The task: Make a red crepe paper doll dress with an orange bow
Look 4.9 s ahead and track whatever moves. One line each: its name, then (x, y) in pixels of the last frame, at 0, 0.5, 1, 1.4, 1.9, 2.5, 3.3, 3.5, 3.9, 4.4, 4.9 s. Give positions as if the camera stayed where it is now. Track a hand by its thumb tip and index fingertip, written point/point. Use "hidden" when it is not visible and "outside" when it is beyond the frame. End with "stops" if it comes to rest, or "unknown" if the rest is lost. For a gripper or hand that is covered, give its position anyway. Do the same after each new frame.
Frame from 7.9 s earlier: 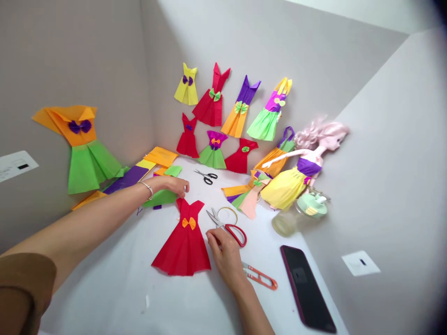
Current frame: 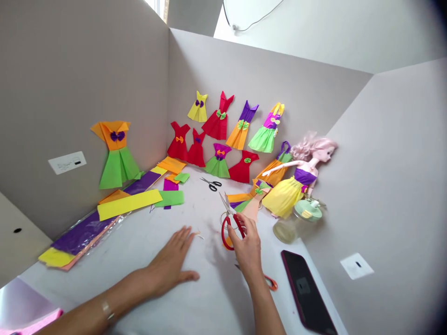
red-handled scissors: (231, 222) (230, 221) (234, 220) (243, 219) (256, 218) (255, 220) (253, 222) (237, 222) (220, 223) (218, 217) (218, 217)
orange thread snips: (269, 281) (269, 281) (269, 281) (269, 281) (269, 281) (269, 281) (269, 281) (269, 281) (269, 281) (270, 305) outside
thin tape ring: (227, 220) (227, 220) (227, 220) (227, 220) (227, 220) (226, 218) (196, 189) stops
small orange paper scrap: (229, 242) (229, 242) (229, 242) (229, 242) (229, 242) (229, 242) (229, 242) (229, 242) (236, 266) (249, 284) (262, 303)
left hand: (196, 278)/(193, 236) (163, 231)/(152, 211) (168, 234)/(159, 212) (180, 247)/(174, 221) (233, 246)/(234, 225) (221, 222)/(221, 224) (227, 255)/(238, 248) (198, 261)/(204, 230) (237, 274)/(242, 247) (258, 302)/(254, 268) outside/(263, 301)
right hand: (232, 225)/(235, 215) (232, 225)/(236, 214) (236, 223)/(242, 213) (245, 222)/(250, 213) (260, 219)/(261, 213) (259, 219)/(260, 213) (257, 220)/(257, 213) (238, 224)/(240, 216) (231, 224)/(228, 217) (273, 308)/(266, 289) outside

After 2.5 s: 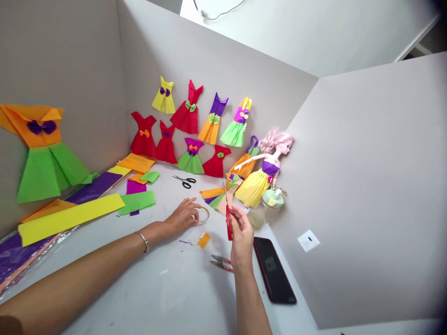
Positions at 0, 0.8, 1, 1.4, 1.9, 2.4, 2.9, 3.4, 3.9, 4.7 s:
red-handled scissors: (228, 213) (227, 215) (212, 217) (194, 222) (192, 216) (192, 216) (192, 216) (192, 216) (192, 216) (197, 214)
orange thread snips: (224, 263) (224, 263) (224, 263) (224, 263) (244, 290) outside outside (268, 301) (235, 260) (235, 260)
thin tape ring: (201, 215) (168, 188) stops
small orange paper scrap: (203, 240) (203, 240) (203, 240) (211, 265) (223, 279) (236, 294) hidden hidden hidden hidden
left hand: (196, 220)/(195, 222) (201, 255)/(212, 244) (170, 267)/(176, 232) (211, 273)/(216, 243) (232, 294)/(229, 260) outside/(237, 291) outside outside unknown
right hand: (232, 213)/(233, 207) (229, 214)/(230, 207) (212, 220)/(214, 212) (205, 222)/(201, 215) (246, 295)/(240, 279) outside outside unknown

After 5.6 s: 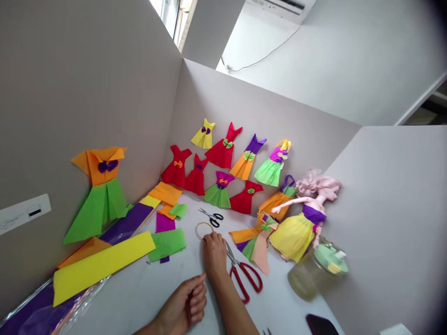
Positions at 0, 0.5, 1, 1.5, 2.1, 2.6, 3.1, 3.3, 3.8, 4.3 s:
folded yellow crepe paper strip: (105, 265) (105, 265) (105, 265) (98, 269) (196, 290) (200, 295) (204, 301) (205, 299) stops
bunch of green, magenta and purple paper scraps: (168, 241) (168, 241) (168, 241) (168, 241) (168, 241) (168, 227) (173, 220) (172, 220) (171, 214) (177, 227)
left hand: (206, 275)/(192, 294) (196, 270)/(196, 282) unknown
right hand: (208, 242)/(201, 242) (191, 237)/(188, 234) (143, 241)/(138, 223) (140, 250)/(134, 250) (217, 270)/(212, 268) (160, 254)/(154, 250) (178, 230)/(180, 218) (174, 227)/(180, 203) (173, 217)/(175, 212) (186, 233)/(180, 225)

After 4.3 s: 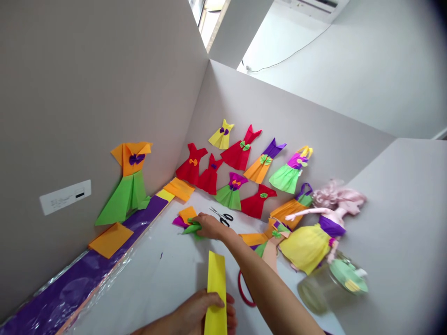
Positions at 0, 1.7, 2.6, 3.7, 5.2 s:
folded yellow crepe paper strip: (217, 293) (214, 323) (216, 309) (219, 311) hidden
bunch of green, magenta and purple paper scraps: (189, 222) (130, 257) stops
left hand: (221, 305)/(229, 298) (226, 285)/(229, 282) (230, 301)/(227, 285) (237, 301)/(225, 273) unknown
right hand: (198, 229)/(193, 221) (187, 236)/(184, 243) (258, 299)/(250, 297) (290, 217)/(287, 216) unknown

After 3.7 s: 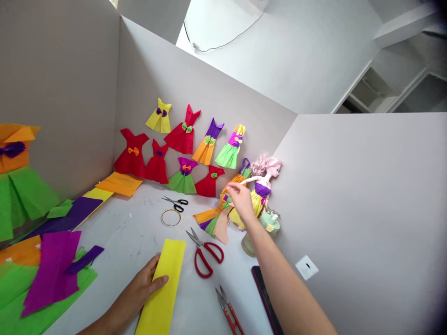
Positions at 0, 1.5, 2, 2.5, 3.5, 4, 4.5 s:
folded yellow crepe paper strip: (163, 288) hidden (169, 269) (169, 273) (157, 301) stops
orange paper dress with purple straps: (237, 181) hidden (247, 168) (257, 158) outside outside (295, 285)

